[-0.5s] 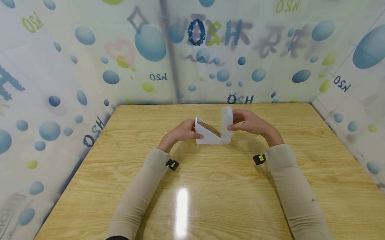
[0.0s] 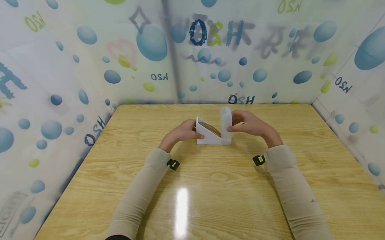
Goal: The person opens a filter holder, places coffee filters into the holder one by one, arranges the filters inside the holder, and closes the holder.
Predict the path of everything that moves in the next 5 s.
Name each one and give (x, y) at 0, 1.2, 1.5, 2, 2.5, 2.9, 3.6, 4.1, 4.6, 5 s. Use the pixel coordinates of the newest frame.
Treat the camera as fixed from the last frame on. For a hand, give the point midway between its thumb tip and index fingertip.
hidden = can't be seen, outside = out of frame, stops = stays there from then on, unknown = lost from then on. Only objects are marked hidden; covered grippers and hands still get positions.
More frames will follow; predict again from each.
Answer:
translucent filter holder lid: (226, 124) (222, 125) (221, 124) (220, 125) (219, 124) (219, 125) (217, 125) (216, 126) stops
right hand: (224, 126) (220, 128) (220, 128) (218, 128) (218, 128) (217, 128) (216, 129) stops

